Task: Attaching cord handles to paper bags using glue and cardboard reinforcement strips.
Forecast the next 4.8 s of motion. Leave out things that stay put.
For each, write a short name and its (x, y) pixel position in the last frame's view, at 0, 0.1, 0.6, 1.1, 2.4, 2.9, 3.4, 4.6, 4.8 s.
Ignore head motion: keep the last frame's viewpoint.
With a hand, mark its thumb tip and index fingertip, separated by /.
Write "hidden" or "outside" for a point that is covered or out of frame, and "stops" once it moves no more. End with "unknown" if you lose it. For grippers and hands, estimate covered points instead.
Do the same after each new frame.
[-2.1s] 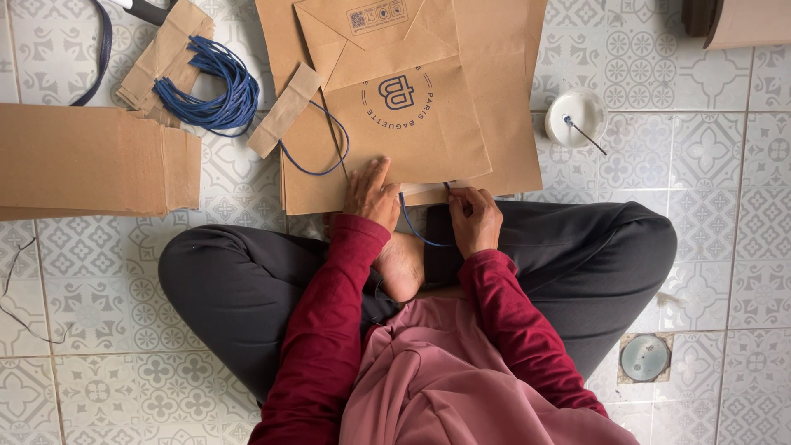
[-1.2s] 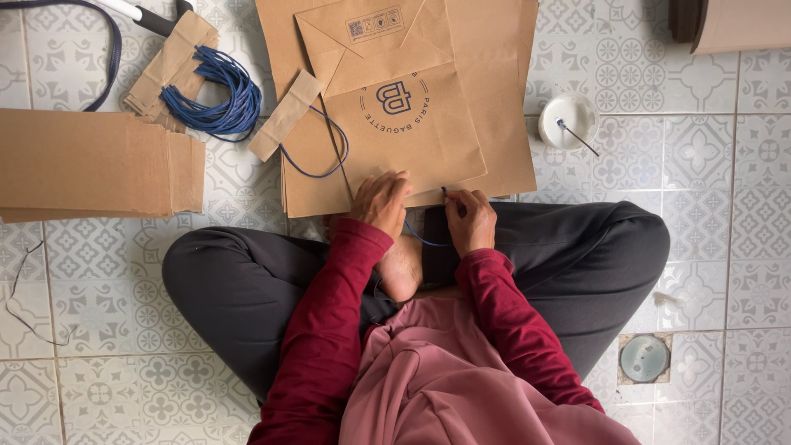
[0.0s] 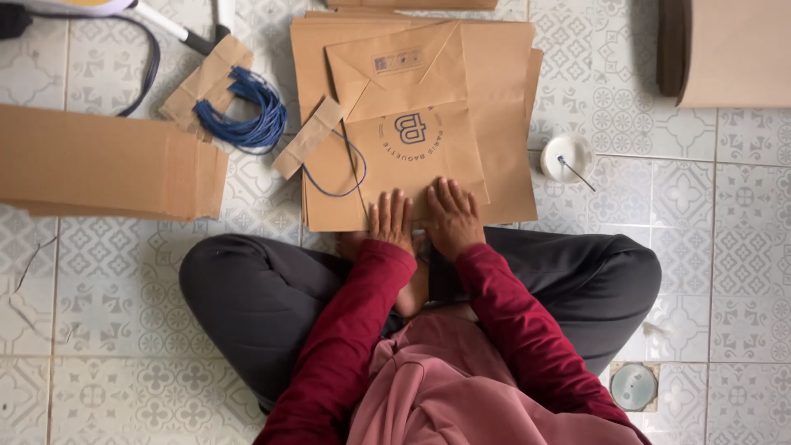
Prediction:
blue cord handle with cardboard strip: (316, 147) (316, 147) (316, 147) (316, 147) (342, 152) (448, 214) (474, 208) (481, 199) (481, 196)
thin glue applicator stick with blue tip: (576, 173) (576, 173) (576, 173) (576, 173) (576, 173) (576, 173) (560, 175) (573, 168) (531, 195)
left hand: (423, 235)/(411, 200) (424, 235)/(411, 200) (422, 240)/(409, 200) (419, 239)/(411, 201) (378, 206)/(391, 220) (422, 217)/(437, 217) (456, 211)/(461, 208) (470, 207)/(464, 195) (472, 206)/(465, 195)
right hand: (423, 227)/(429, 189) (424, 205)/(427, 177) (411, 199)/(413, 166) (413, 218)/(426, 184) (390, 165)/(390, 158) (506, 231)/(507, 228) (571, 190)/(569, 183) (585, 191)/(578, 181) (552, 210)/(543, 202)

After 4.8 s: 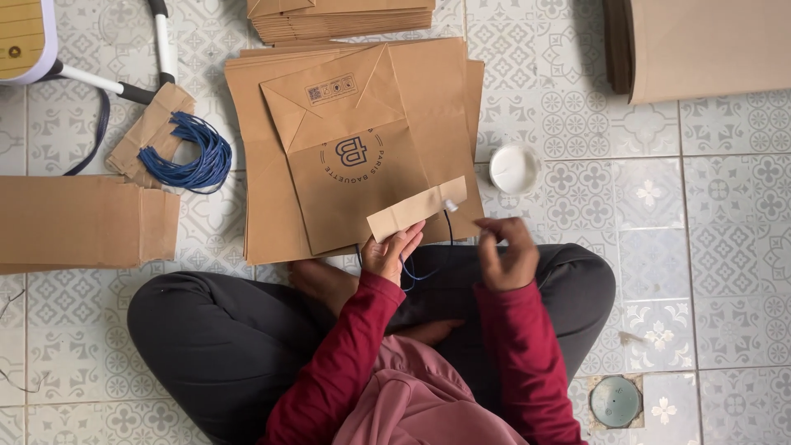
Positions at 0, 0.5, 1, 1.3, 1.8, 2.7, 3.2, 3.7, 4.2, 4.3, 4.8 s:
thin glue applicator stick with blue tip: (465, 215) (449, 220) (471, 207) (427, 224) (467, 207) (437, 217) (455, 210) (446, 212) (406, 231) (427, 219) (415, 226)
right hand: (487, 229)/(477, 221) (466, 234)/(456, 226) (492, 223)/(485, 215) (449, 235)/(438, 230) (486, 221)/(477, 214) (462, 227)/(451, 221) (475, 225)/(465, 216) (471, 229)/(461, 221) (434, 243)/(422, 237) (456, 234)/(444, 228) (443, 240)/(432, 235)

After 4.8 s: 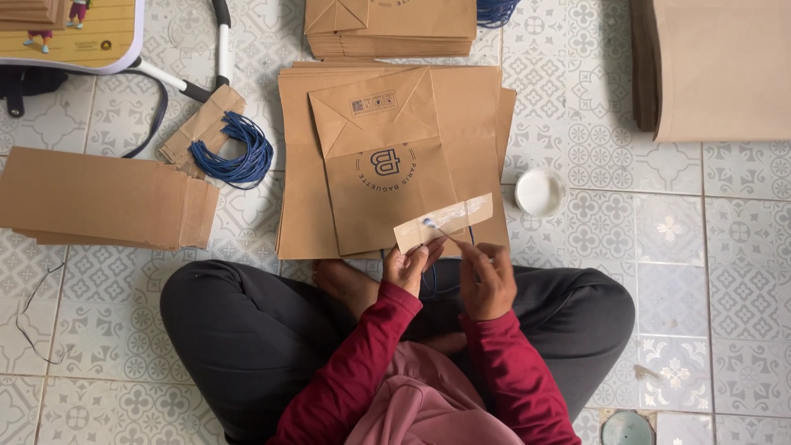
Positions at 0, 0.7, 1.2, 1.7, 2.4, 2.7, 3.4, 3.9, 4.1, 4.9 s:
thin glue applicator stick with blue tip: (445, 234) (448, 234) (437, 241) (421, 245) (443, 244) (447, 242) (419, 249) (424, 254) (444, 247) (439, 249)
right hand: (470, 250)/(460, 244) (476, 250)/(464, 244) (464, 254)/(453, 248) (447, 258)/(436, 257) (469, 254)/(459, 248) (473, 253)/(463, 251) (447, 259)/(436, 259) (456, 259)/(445, 261) (473, 250)/(462, 248) (469, 251)/(457, 253)

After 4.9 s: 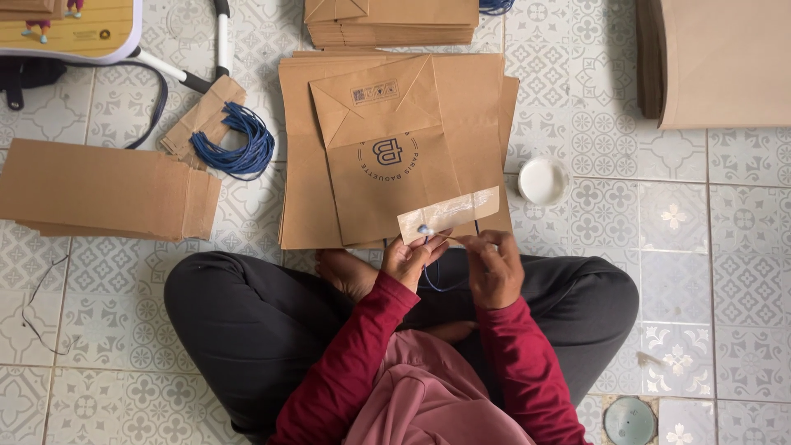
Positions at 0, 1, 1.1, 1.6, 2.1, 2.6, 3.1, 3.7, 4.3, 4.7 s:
thin glue applicator stick with blue tip: (444, 236) (485, 219) (480, 220) (490, 218) (478, 221) (485, 218) (488, 217) (494, 215) stops
left hand: (434, 245)/(437, 225) (428, 241)/(429, 225) (428, 241)/(429, 223) (424, 238)/(424, 227) (425, 236)/(427, 223) (422, 239)/(423, 223) stops
right hand: (473, 238)/(461, 239) (511, 226)/(503, 223) (505, 227)/(501, 224) (517, 227)/(507, 222) (507, 230)/(495, 225) (514, 226)/(502, 221) (513, 225)/(503, 221) (521, 226)/(511, 221) (527, 226)/(516, 220) (520, 223)/(512, 219)

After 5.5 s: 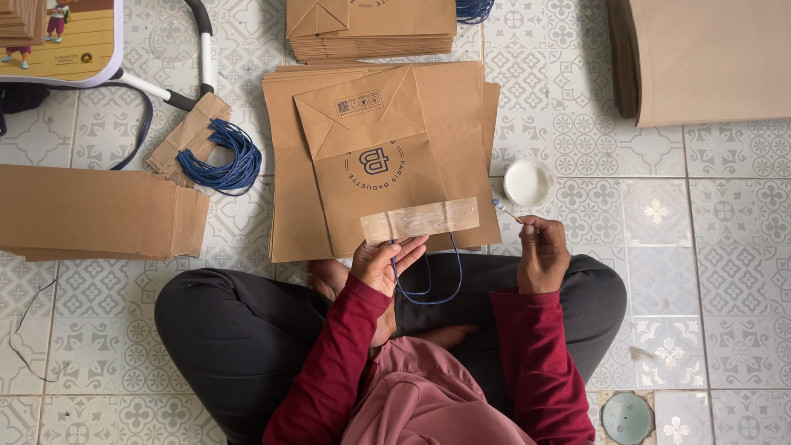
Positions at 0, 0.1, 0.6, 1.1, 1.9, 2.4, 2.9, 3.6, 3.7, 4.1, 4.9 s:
blue cord handle with cardboard strip: (421, 232) (421, 233) (430, 240) (430, 243) (422, 240) (410, 235) (428, 233) (424, 233) (412, 233) (407, 233) (468, 223)
thin glue applicator stick with blue tip: (509, 214) (506, 214) (491, 224) (495, 220) (488, 229) (449, 230) (407, 246) (424, 234) (474, 212) (530, 197) (529, 200)
left hand: (402, 247)/(404, 232) (402, 247)/(403, 231) (409, 252)/(415, 242) (409, 253)/(415, 242) (403, 250)/(409, 240) (410, 250)/(410, 234) (420, 250)/(421, 234) (414, 247)/(412, 228) (405, 246)/(404, 226) (391, 250)/(388, 232) (379, 248)/(375, 219)
right hand: (530, 222)/(521, 219) (525, 222)/(518, 219) (510, 224)/(505, 222) (517, 222)/(513, 220) (510, 225)/(503, 226) (471, 239)/(463, 235) (432, 257)/(421, 255) (451, 244)/(444, 242) (493, 225)/(487, 226) (534, 202)/(544, 190) (486, 247)/(491, 243)

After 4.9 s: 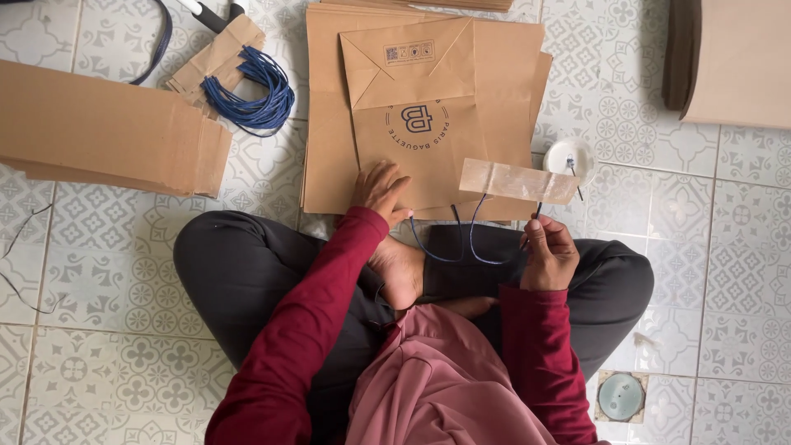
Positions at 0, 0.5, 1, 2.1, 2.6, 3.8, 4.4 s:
blue cord handle with cardboard strip: (515, 194) (532, 199) (441, 223) (435, 225) (434, 227) (435, 231) (423, 241)
left hand: (409, 211)/(408, 180) (409, 188)/(405, 191) (403, 181)/(403, 184) (412, 198)/(409, 197) (413, 202)/(414, 198) (412, 207)/(414, 201) (407, 218)/(416, 206)
right hand: (532, 220)/(537, 217) (537, 223)/(538, 222) (466, 240)/(470, 240) (464, 219)/(466, 218) (461, 220)/(464, 219) (460, 222)/(462, 219) (452, 213)/(440, 202)

